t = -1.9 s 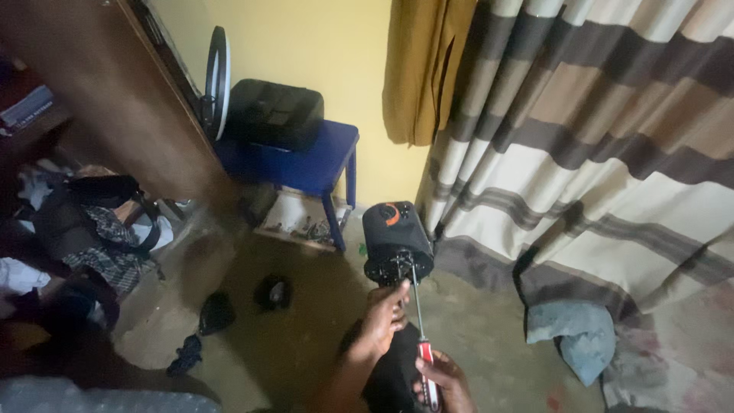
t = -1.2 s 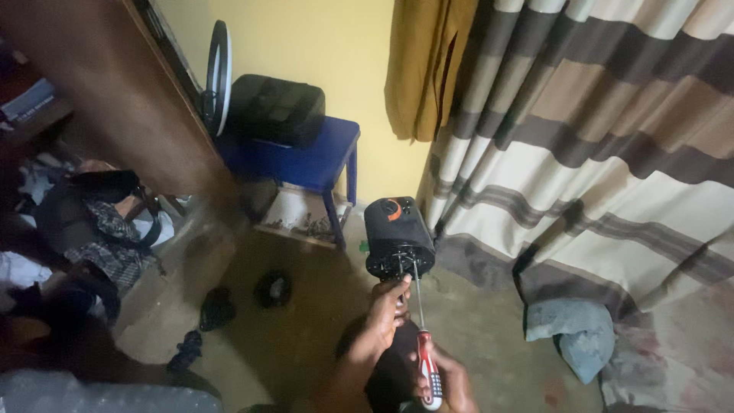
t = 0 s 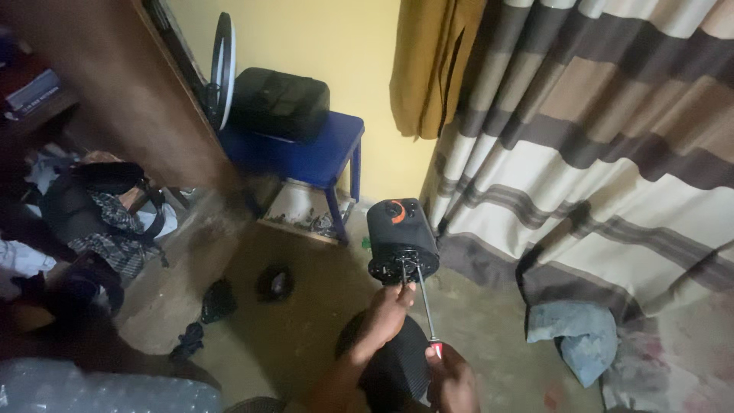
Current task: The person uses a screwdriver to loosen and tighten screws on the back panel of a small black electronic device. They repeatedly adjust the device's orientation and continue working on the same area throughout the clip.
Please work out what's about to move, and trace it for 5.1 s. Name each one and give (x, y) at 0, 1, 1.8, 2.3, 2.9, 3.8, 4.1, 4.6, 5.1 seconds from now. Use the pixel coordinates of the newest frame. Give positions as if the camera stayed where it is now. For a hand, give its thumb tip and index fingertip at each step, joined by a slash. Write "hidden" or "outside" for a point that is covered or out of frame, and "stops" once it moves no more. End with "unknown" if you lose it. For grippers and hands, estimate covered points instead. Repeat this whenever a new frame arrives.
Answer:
red-handled screwdriver: (434, 338) (469, 243) (431, 241) (430, 240) (429, 240) (424, 245) (424, 247) stops
black fan motor on a stand: (401, 241) (399, 246) (395, 249) (397, 251) stops
left hand: (412, 285)/(410, 298) (404, 286)/(402, 302) (403, 294)/(406, 297) (404, 295)/(405, 298) (345, 259)/(353, 264) (364, 250)/(352, 258) (360, 244)/(356, 241) (360, 245)/(354, 270) (354, 245)/(359, 267)
right hand: (431, 348)/(427, 353) (449, 251)/(457, 251) (419, 242)/(425, 251) (412, 242)/(420, 249) (413, 244)/(417, 253) (407, 252)/(416, 261) (408, 253)/(416, 257) (412, 255)/(422, 251) (417, 258)/(423, 255)

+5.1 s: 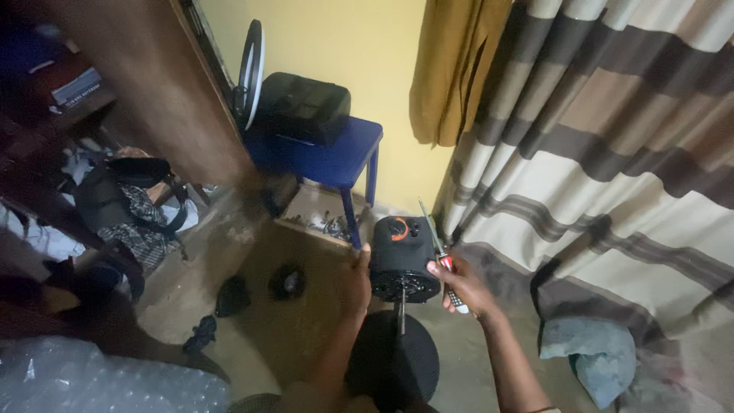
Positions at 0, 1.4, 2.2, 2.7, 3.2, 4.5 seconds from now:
red-handled screwdriver: (443, 256) (512, 339) (458, 306) (455, 309) (425, 335) (426, 330)
small metal screws: hidden (462, 331) (449, 329) (420, 354) hidden hidden
left hand: (367, 248)/(371, 269) (429, 289)/(482, 292) (411, 287)/(478, 297) (427, 326)/(438, 326) (405, 342)/(409, 337) (386, 295)/(381, 285)
right hand: (430, 264)/(437, 261) (486, 350)/(489, 345) (455, 331)/(462, 301) (455, 334)/(457, 310) (421, 349)/(425, 341) (406, 339)/(406, 339)

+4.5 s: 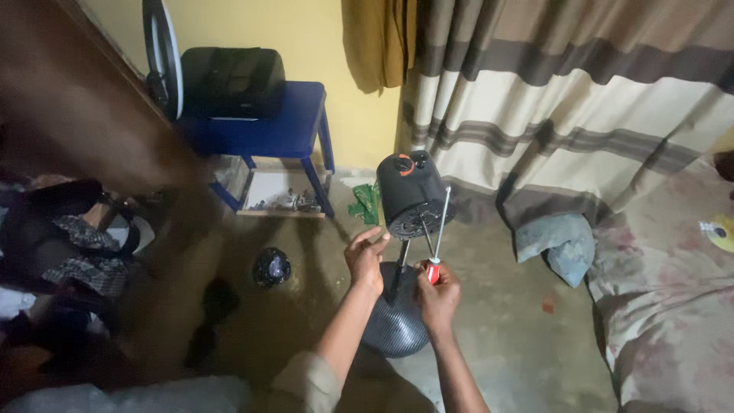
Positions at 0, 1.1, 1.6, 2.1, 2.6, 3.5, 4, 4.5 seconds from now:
red-handled screwdriver: (436, 257) (437, 239) (437, 239) (431, 246) (408, 256) (423, 308) (424, 299) (420, 299)
left hand: (388, 240)/(379, 233) (398, 217)/(383, 215) (399, 216)/(385, 217) (401, 234)/(402, 245) (393, 258)/(397, 259) (397, 238)/(400, 245) (404, 231)/(403, 241) (404, 231)/(406, 237)
right hand: (420, 271)/(420, 271) (422, 248)/(421, 250) (421, 249)/(420, 252) (416, 253)/(416, 255) (404, 267)/(408, 262) (417, 325)/(424, 296) (419, 313)/(421, 303) (417, 310)/(417, 309)

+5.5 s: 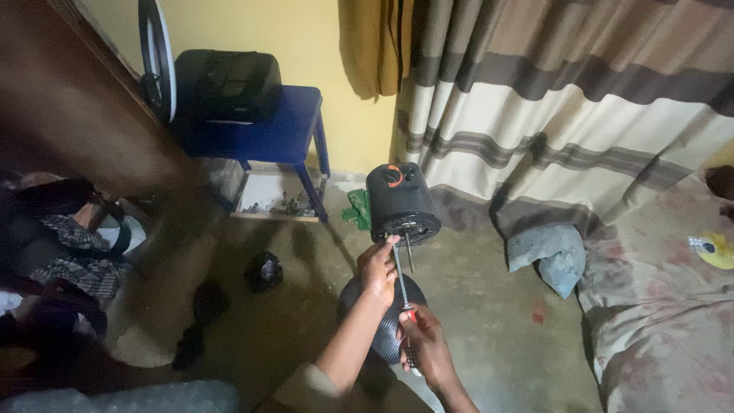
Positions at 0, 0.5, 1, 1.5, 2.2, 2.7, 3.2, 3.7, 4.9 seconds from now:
red-handled screwdriver: (406, 306) (407, 306) (408, 304) (407, 301) (405, 297) (399, 295) stops
right hand: (404, 314)/(398, 312) (403, 313)/(399, 312) (406, 309)/(401, 310) (407, 303)/(400, 308) (396, 323)/(410, 315) (393, 322)/(403, 317) (393, 319)/(396, 316) (383, 325)/(394, 315) (407, 313)/(386, 324)

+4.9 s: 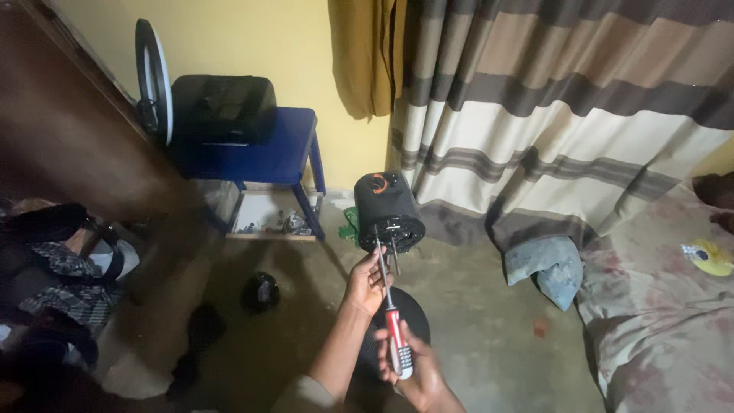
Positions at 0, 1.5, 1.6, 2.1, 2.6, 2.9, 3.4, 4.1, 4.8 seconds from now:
left hand: (375, 251)/(382, 252) (372, 245)/(375, 248) (372, 244)/(375, 248) (373, 248)/(375, 251) (375, 248)/(369, 258) (373, 249)/(373, 253) (378, 247)/(380, 252) (381, 249)/(377, 251) (365, 244)/(362, 254)
right hand: (403, 328)/(382, 339) (400, 328)/(396, 340) (402, 329)/(397, 339) (405, 332)/(407, 340) (404, 329)/(401, 346) (401, 329)/(399, 347) (401, 331)/(396, 347) (399, 328)/(385, 338) (392, 324)/(389, 331)

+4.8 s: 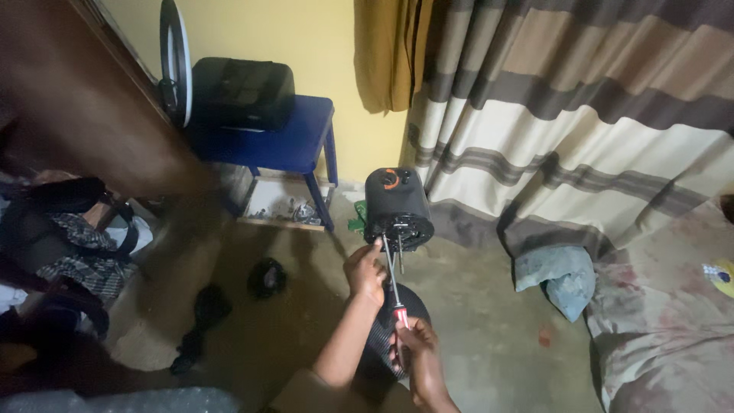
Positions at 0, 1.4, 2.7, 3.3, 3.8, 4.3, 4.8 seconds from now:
red-handled screwdriver: (398, 306) (389, 306) (387, 294) (386, 298) (389, 304) stops
left hand: (380, 240)/(376, 250) (387, 225)/(382, 213) (383, 238)/(390, 244) (379, 241)/(387, 244) (382, 246)/(389, 251) (385, 244)/(393, 248) (382, 244)/(400, 246)
right hand: (401, 322)/(398, 329) (389, 319)/(383, 328) (390, 308)/(380, 309) (393, 313)/(377, 319) (397, 321)/(386, 324) (404, 318)/(393, 321) (390, 323)/(393, 331)

